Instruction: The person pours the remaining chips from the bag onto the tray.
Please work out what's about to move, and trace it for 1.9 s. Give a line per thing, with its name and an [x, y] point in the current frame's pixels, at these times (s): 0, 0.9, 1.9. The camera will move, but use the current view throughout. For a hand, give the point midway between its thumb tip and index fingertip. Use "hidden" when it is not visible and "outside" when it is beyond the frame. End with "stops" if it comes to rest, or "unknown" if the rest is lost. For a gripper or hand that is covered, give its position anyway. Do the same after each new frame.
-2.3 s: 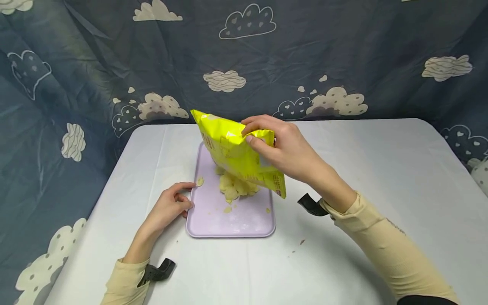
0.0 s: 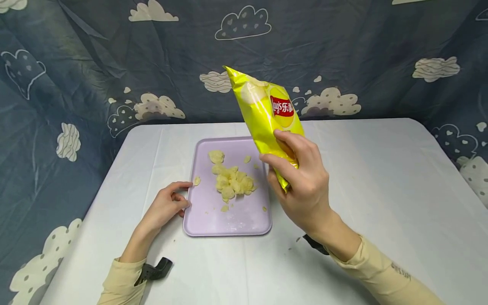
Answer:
yellow Lay's chip bag: [269, 119] [301, 158] [313, 175]
right hand: [274, 160] [281, 183] [287, 200]

